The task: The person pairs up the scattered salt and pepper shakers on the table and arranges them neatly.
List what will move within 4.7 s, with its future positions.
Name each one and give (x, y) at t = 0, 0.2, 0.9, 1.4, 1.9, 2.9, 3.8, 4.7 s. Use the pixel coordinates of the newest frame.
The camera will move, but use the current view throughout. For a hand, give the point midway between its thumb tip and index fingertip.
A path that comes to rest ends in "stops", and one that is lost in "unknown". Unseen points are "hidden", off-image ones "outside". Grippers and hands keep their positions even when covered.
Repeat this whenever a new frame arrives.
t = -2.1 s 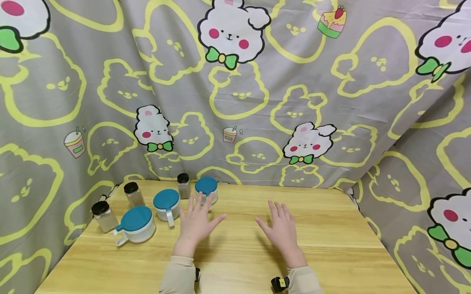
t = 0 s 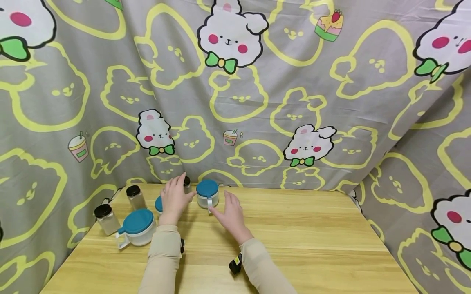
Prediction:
right hand: (217, 200) (215, 198) (211, 194) stops

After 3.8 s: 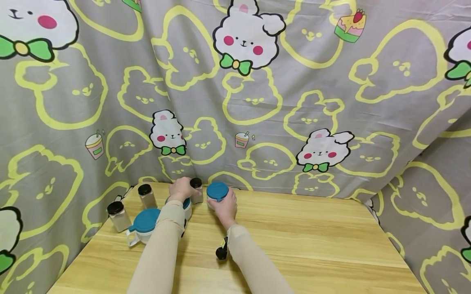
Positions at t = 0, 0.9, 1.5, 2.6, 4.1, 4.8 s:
glass shaker with black cap: (197, 190) (200, 187) (201, 187) (204, 194) (220, 201) (229, 205)
white seasoning pot with blue lid: (218, 195) (221, 196) (223, 197) (232, 200) (252, 205) (262, 207)
left hand: (196, 191) (199, 186) (200, 186) (204, 192) (220, 199) (229, 202)
right hand: (218, 194) (220, 195) (222, 196) (230, 199) (250, 204) (262, 206)

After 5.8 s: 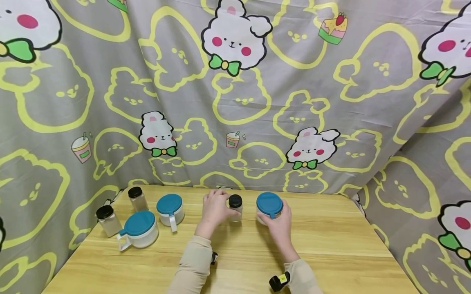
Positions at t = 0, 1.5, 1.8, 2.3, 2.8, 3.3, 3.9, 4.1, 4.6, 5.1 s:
glass shaker with black cap: (235, 208) (254, 211) (258, 211) (266, 212) (274, 214) (283, 216) (294, 218) (296, 219) (302, 222) (307, 224)
white seasoning pot with blue lid: (269, 208) (292, 213) (299, 215) (308, 217) (316, 218) (324, 219) (334, 222) (337, 223) (340, 225) (339, 227)
left hand: (236, 207) (256, 209) (261, 210) (269, 211) (277, 213) (286, 214) (298, 218) (300, 219) (306, 222) (312, 226)
right hand: (269, 207) (293, 213) (301, 214) (311, 217) (319, 218) (329, 218) (339, 221) (341, 222) (345, 224) (345, 226)

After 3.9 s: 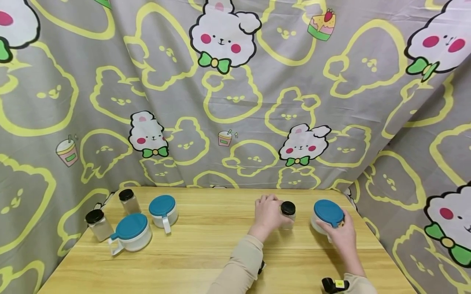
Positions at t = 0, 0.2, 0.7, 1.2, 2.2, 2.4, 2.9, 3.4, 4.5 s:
glass shaker with black cap: (287, 215) (290, 216) (296, 219) (301, 221) (307, 222) stops
left hand: (291, 215) (293, 215) (299, 218) (305, 222) (310, 222) (311, 223) (312, 223) (313, 223) (311, 219)
right hand: (331, 216) (333, 217) (337, 219) (337, 221) (336, 222) (337, 223) (336, 222) (336, 223) (340, 221)

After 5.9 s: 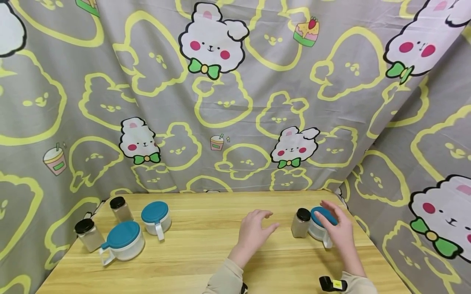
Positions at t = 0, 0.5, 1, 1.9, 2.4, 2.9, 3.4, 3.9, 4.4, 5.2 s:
left hand: (278, 220) (266, 223) (256, 227) (238, 230) (226, 227) (213, 221) (194, 212) (170, 203) (137, 201) (93, 207)
right hand: (321, 209) (309, 210) (297, 212) (279, 218) (269, 223) (256, 226) (242, 226) (226, 220) (211, 217) (189, 216)

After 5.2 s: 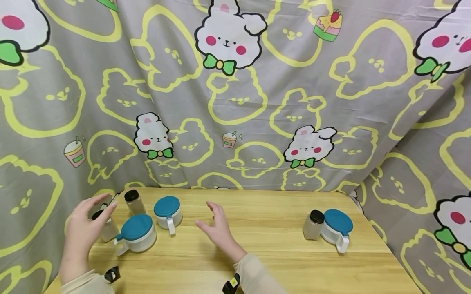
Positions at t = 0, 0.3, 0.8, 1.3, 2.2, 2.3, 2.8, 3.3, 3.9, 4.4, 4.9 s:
glass shaker with black cap: (106, 227) (106, 227) (106, 227) (106, 227) (106, 227) (106, 227) (103, 224) (103, 225) (101, 226) (96, 226) hidden
left hand: (109, 200) (99, 203) (88, 209) (84, 214) (91, 219) (93, 219) (100, 220) (97, 221) (98, 222) (92, 220) unknown
right hand: (200, 213) (195, 213) (185, 212) (175, 211) (168, 209) (168, 209) (167, 208) (167, 209) (168, 209) (170, 208) (172, 207)

